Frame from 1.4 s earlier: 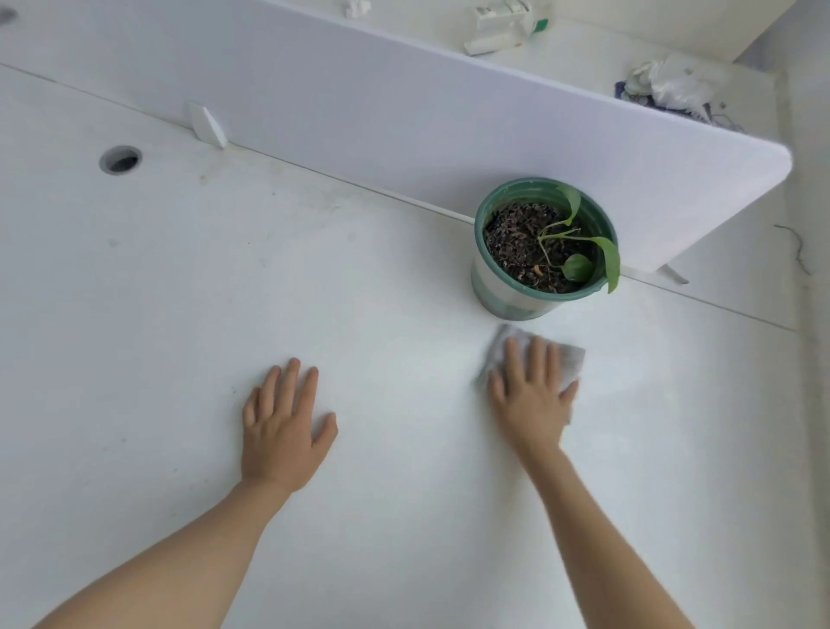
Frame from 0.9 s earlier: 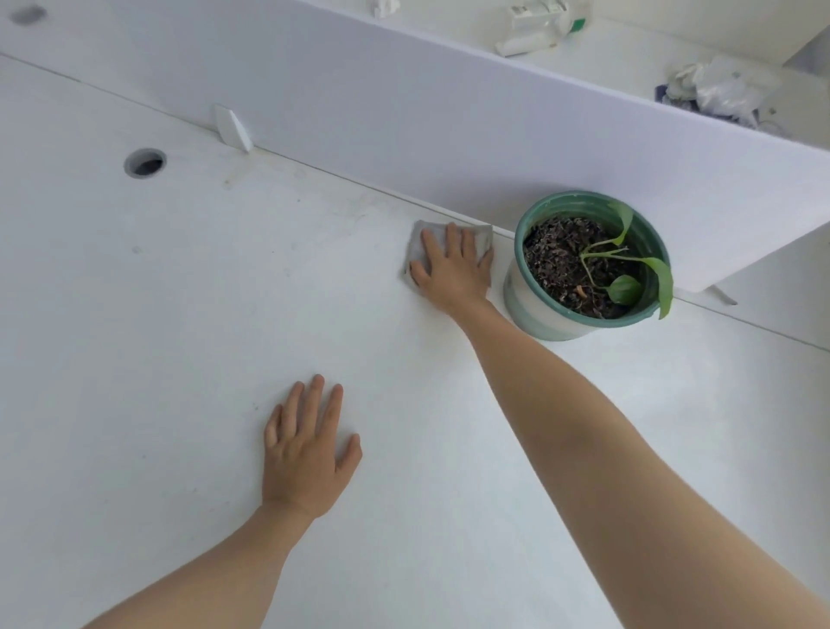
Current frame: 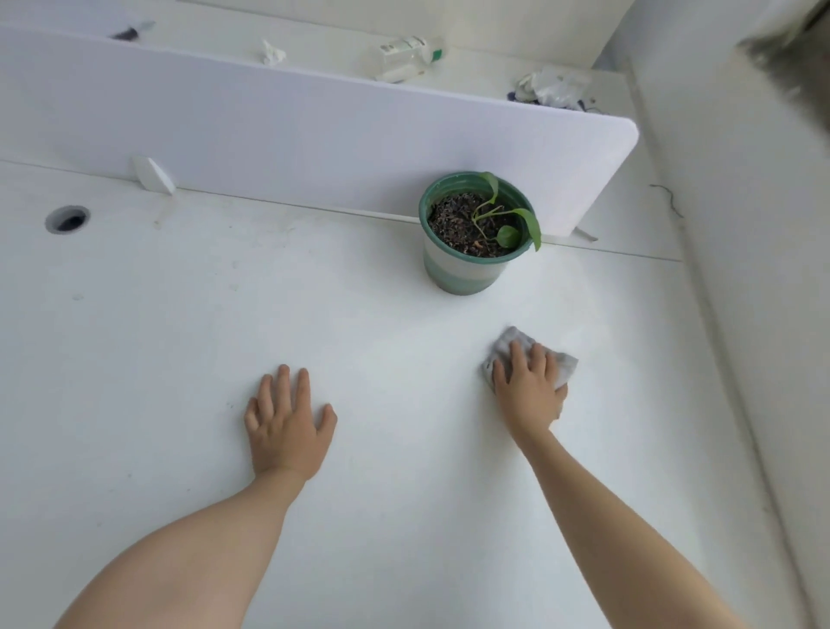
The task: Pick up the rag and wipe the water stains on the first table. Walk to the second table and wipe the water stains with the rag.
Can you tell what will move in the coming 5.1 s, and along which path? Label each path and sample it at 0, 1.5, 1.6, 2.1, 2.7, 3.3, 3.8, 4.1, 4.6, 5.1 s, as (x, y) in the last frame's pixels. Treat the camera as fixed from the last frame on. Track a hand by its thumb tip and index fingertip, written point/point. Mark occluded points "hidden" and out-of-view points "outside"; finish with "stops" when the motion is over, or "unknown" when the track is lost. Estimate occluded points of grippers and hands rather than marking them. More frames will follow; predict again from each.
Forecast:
gray rag: (528, 362) outside outside outside outside outside outside outside outside outside
left hand: (325, 404)/(299, 376) outside outside outside outside outside outside outside outside outside
right hand: (500, 363)/(514, 347) outside outside outside outside outside outside outside outside outside

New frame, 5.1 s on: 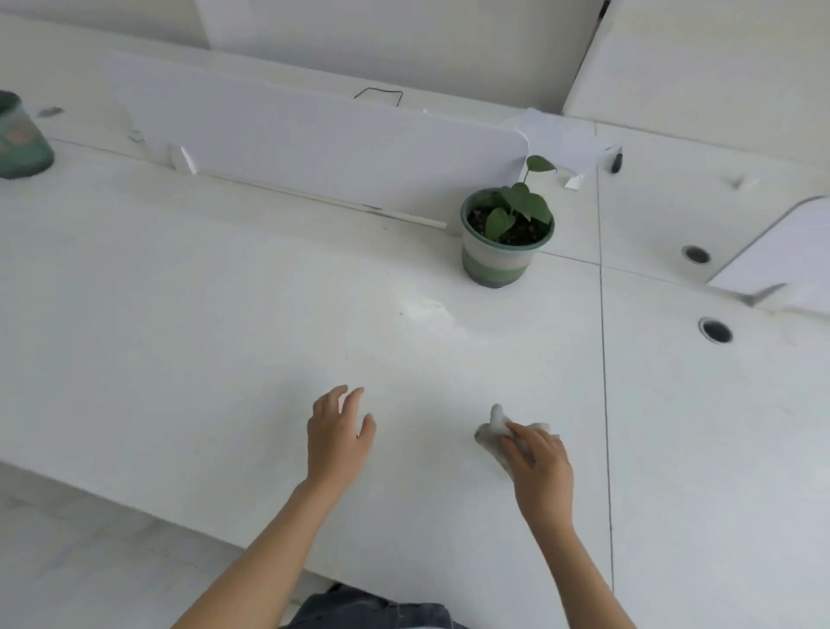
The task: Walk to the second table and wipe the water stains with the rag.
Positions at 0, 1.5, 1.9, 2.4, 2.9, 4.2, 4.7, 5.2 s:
gray rag: (503, 437) (435, 276) (410, 300) (584, 346) (398, 439) (493, 427) (502, 572) (588, 614)
left hand: (368, 413)/(359, 401) (388, 361)/(362, 344) (387, 359)/(364, 339) (386, 352)/(363, 333) (382, 352)/(364, 329) (383, 353)/(364, 328) (381, 355)/(364, 334) (407, 469)/(417, 467)
right hand: (506, 438)/(501, 429) (414, 286)/(420, 267) (397, 322)/(394, 306) (557, 355)/(570, 335) (371, 482)/(374, 437) (474, 443)/(471, 441) (517, 560)/(510, 538) (599, 584)/(581, 576)

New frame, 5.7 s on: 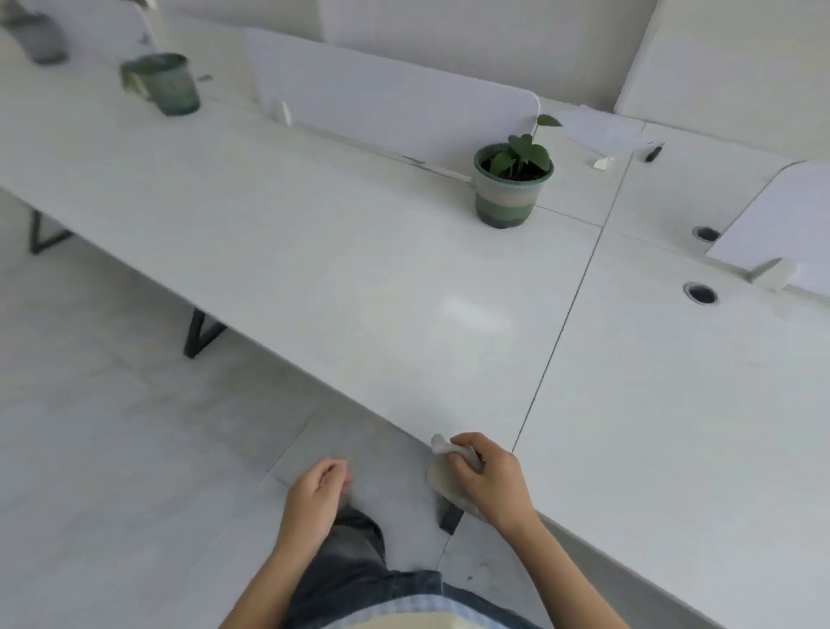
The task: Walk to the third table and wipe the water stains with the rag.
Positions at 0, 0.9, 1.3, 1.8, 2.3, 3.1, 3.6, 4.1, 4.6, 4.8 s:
gray rag: (451, 472) outside outside (46, 455) outside outside (37, 152) (126, 83) (204, 112) (196, 116)
left hand: (343, 464)/(358, 472) outside outside outside outside outside (9, 123)/(21, 122) (64, 138)/(75, 146) stops
right hand: (454, 451)/(445, 440) outside outside/(63, 622) (37, 437)/(41, 437) outside (0, 177)/(6, 180) (43, 144)/(48, 144) (114, 76)/(142, 77) (188, 121)/(208, 112) (177, 123)/(199, 121)

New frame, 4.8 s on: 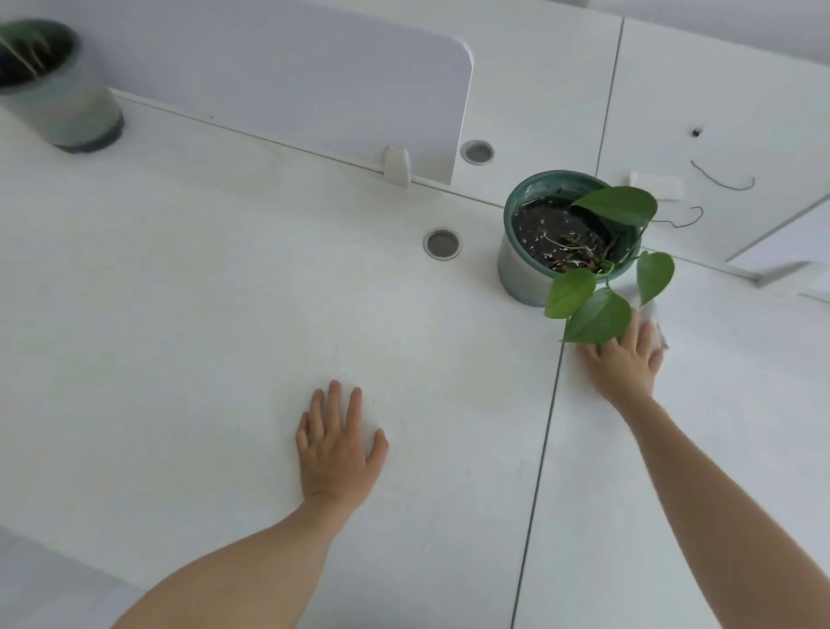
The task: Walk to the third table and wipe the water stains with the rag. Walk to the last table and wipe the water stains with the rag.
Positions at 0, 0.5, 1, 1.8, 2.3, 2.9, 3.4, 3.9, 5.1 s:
gray rag: (638, 324) (475, 306) (428, 350) (624, 354) (520, 483) outside outside outside outside
left hand: (374, 434)/(353, 402) (374, 433)/(353, 400) (371, 430)/(350, 396) (375, 437)/(355, 414) (375, 430)/(355, 389) (326, 560)/(336, 530) outside outside outside
right hand: (581, 337)/(599, 310) (445, 328)/(454, 296) (410, 392)/(405, 369) (591, 363)/(593, 356) (520, 489)/(520, 491) outside outside outside outside

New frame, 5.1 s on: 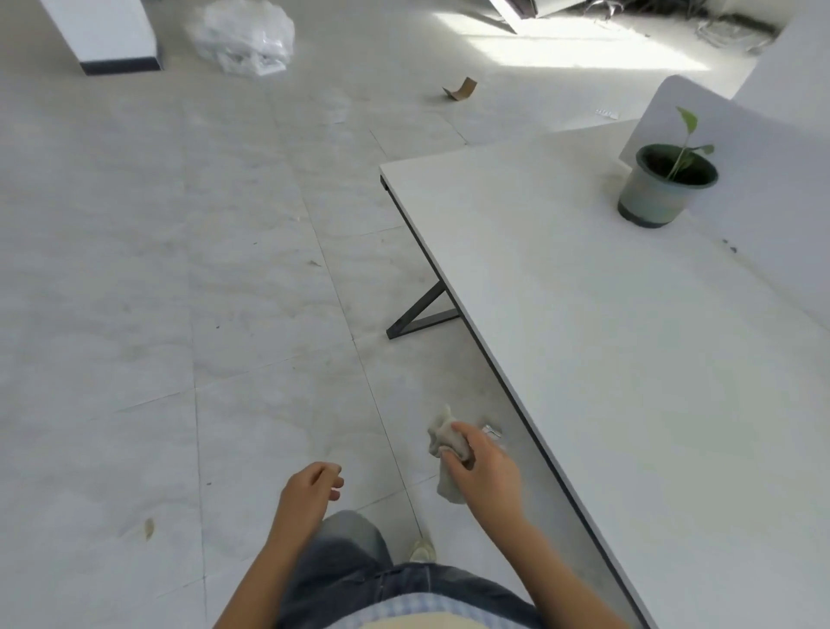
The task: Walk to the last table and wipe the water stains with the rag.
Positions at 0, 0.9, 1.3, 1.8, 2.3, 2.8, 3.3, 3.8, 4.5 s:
gray rag: (450, 450) (450, 266) (561, 233) (659, 244) (589, 223) (567, 181) (630, 250) (615, 238) (536, 217)
left hand: (333, 466)/(344, 473) (379, 242)/(383, 248) (471, 186)/(472, 192) (495, 206)/(491, 207) (497, 206)/(496, 198) (496, 207)/(492, 207) (496, 206)/(492, 208) (496, 207)/(492, 210) (496, 209)/(493, 216)
right hand: (446, 446)/(447, 424) (444, 267)/(455, 258) (561, 229)/(571, 227) (649, 237)/(676, 242) (570, 217)/(596, 221) (549, 179)/(571, 175) (615, 247)/(651, 248) (598, 231)/(629, 237) (541, 207)/(537, 223)

